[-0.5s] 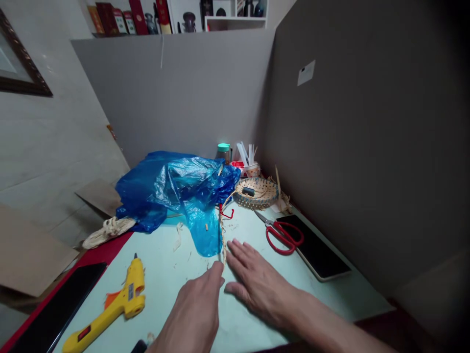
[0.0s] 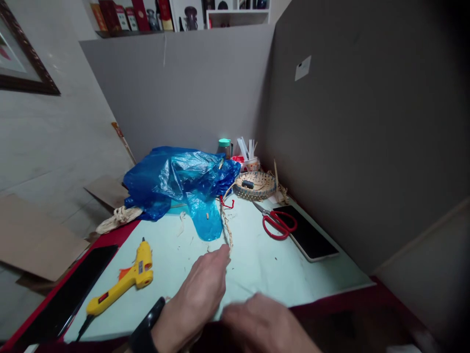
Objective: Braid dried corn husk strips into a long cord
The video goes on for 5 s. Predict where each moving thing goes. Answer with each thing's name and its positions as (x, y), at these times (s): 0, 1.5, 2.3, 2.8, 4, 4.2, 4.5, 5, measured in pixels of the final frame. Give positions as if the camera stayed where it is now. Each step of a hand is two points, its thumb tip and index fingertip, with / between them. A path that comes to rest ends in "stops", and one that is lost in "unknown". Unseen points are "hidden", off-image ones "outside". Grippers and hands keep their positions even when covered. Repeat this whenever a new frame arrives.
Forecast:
braided corn husk cord: (228, 235) (226, 246) (219, 242) (217, 241) (219, 245) (218, 245) stops
left hand: (229, 264)/(234, 264) (220, 264)/(223, 268) (222, 256)/(221, 258) (216, 253)/(217, 258) (221, 262)/(221, 268) (219, 262)/(220, 267) (218, 263)/(219, 263) (217, 263)/(219, 261)
right hand: (240, 317)/(224, 308) (228, 256)/(220, 260) (223, 259)/(220, 264) (219, 261)/(219, 259) (228, 269)/(228, 277) (223, 275)/(222, 283) (222, 272)/(217, 276) (216, 264)/(212, 269)

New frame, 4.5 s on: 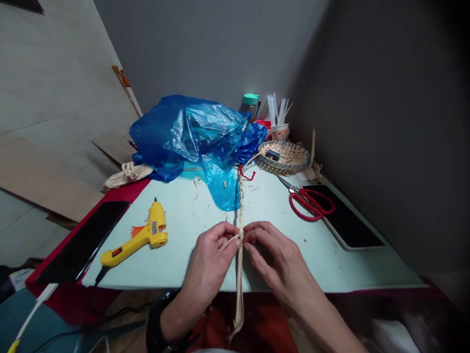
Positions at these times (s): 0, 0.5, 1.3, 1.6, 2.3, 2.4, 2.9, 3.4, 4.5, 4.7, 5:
left hand: (242, 237)/(242, 237) (242, 238)/(243, 234) (251, 285)/(261, 280) (251, 237)/(252, 243) (253, 242)/(257, 243) (252, 241)/(256, 243) (253, 245)/(255, 242) (240, 263)/(247, 267) (257, 245)/(264, 256) (255, 248)/(264, 252) (251, 249)/(260, 252)
right hand: (247, 247)/(241, 251) (240, 238)/(234, 242) (253, 239)/(241, 246) (254, 241)/(247, 261) (265, 267)/(250, 264) (262, 280)/(244, 265) (251, 238)/(241, 241) (250, 240)/(247, 255) (266, 257)/(255, 260) (262, 276)/(252, 276) (257, 285)/(244, 275)

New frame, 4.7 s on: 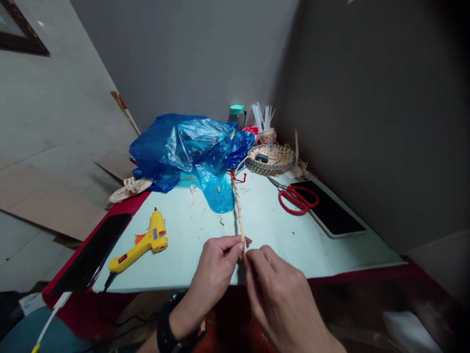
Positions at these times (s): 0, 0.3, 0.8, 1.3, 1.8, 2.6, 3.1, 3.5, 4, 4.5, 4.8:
braided corn husk cord: (239, 218) (235, 218) (234, 218) (238, 216) (242, 216) (237, 220) (239, 212) (244, 211) (228, 210) (240, 199) (237, 194)
left hand: (245, 242)/(255, 246) (241, 242)/(250, 245) (239, 247)/(248, 245) (244, 281)/(254, 258) (252, 240)/(253, 249) (243, 247)/(251, 252) (244, 242)/(238, 265) (243, 225)/(239, 241) (237, 165)/(236, 164) (242, 161)/(239, 170) (238, 161)/(237, 171)
right hand: (251, 265)/(244, 268) (246, 273)/(236, 267) (236, 240)/(234, 256) (241, 241)/(233, 252) (249, 243)/(245, 260) (237, 289)/(232, 265) (255, 263)/(242, 257) (252, 177)/(250, 183) (233, 161)/(233, 161) (234, 152)/(236, 159) (234, 147)/(235, 153)

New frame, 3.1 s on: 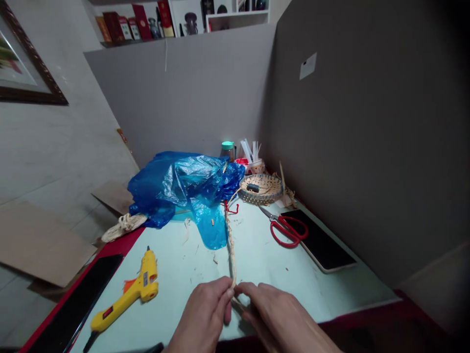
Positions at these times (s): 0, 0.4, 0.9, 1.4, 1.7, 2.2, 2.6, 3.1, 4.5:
braided corn husk cord: (231, 250) (235, 249) (223, 245) (234, 232) (231, 227) (232, 226) (227, 232) (225, 233) (222, 231)
red string: (231, 210) (231, 210) (230, 207) (229, 209) (229, 210) (228, 212) (229, 207) (230, 201) (236, 201)
left hand: (236, 285)/(231, 314) (234, 266)/(231, 284) (229, 198)/(228, 197) (234, 194)/(232, 202) (231, 193)/(230, 203) (229, 192)/(229, 202) unknown
right hand: (249, 311)/(236, 303) (243, 211)/(242, 217) (226, 193)/(226, 193) (226, 185)/(229, 191) (226, 180)/(228, 185) (223, 182)/(226, 180) (227, 181)/(229, 179) (236, 200)/(232, 201) (235, 178)/(235, 183)

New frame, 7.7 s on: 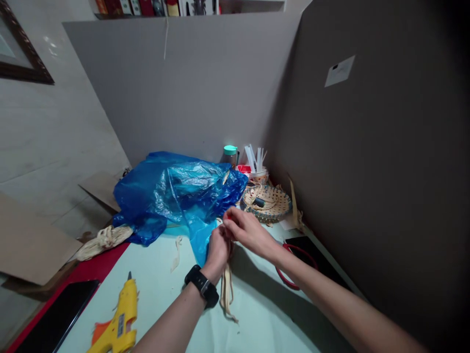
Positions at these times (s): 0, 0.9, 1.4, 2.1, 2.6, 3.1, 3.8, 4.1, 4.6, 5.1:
braided corn husk cord: (228, 255) (228, 225) (235, 230) (229, 250) (226, 257) (227, 254) (229, 249) (227, 238) (225, 230) (227, 233)
red string: (228, 224) (221, 222) (230, 231) (231, 235) (218, 224) (215, 226) (224, 225) (225, 225) (228, 223) (235, 238)
right hand: (227, 220)/(226, 224) (235, 223)/(223, 217) (241, 225)/(243, 231) (244, 240)/(242, 237) (228, 232)/(227, 237) (217, 222)/(213, 217) (235, 222)/(227, 221) (224, 232)/(225, 233) (225, 229)/(225, 233) (241, 237)/(239, 240)

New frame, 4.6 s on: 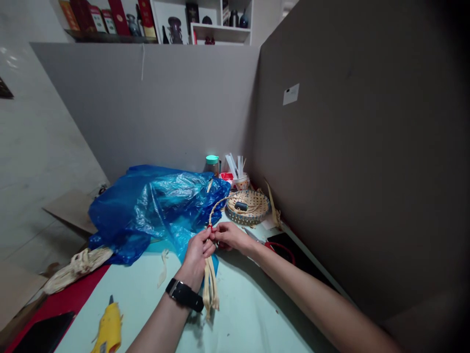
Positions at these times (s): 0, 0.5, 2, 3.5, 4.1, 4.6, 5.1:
braided corn husk cord: (210, 237) (212, 239) (217, 246) (215, 237) (216, 241) (217, 249) (217, 239)
red string: (211, 229) (218, 242) (222, 238) stops
loose corn husk strip: (272, 203) (272, 203) hidden (259, 201) (239, 265) (241, 252) (238, 261)
left hand: (212, 228)/(212, 234) (217, 234)/(217, 238) (219, 262)/(215, 274) (222, 246)/(225, 246) (245, 270)/(237, 284) (218, 257)/(218, 258) (222, 252)/(221, 252)
right hand: (210, 236)/(211, 240) (226, 242)/(224, 246) unknown

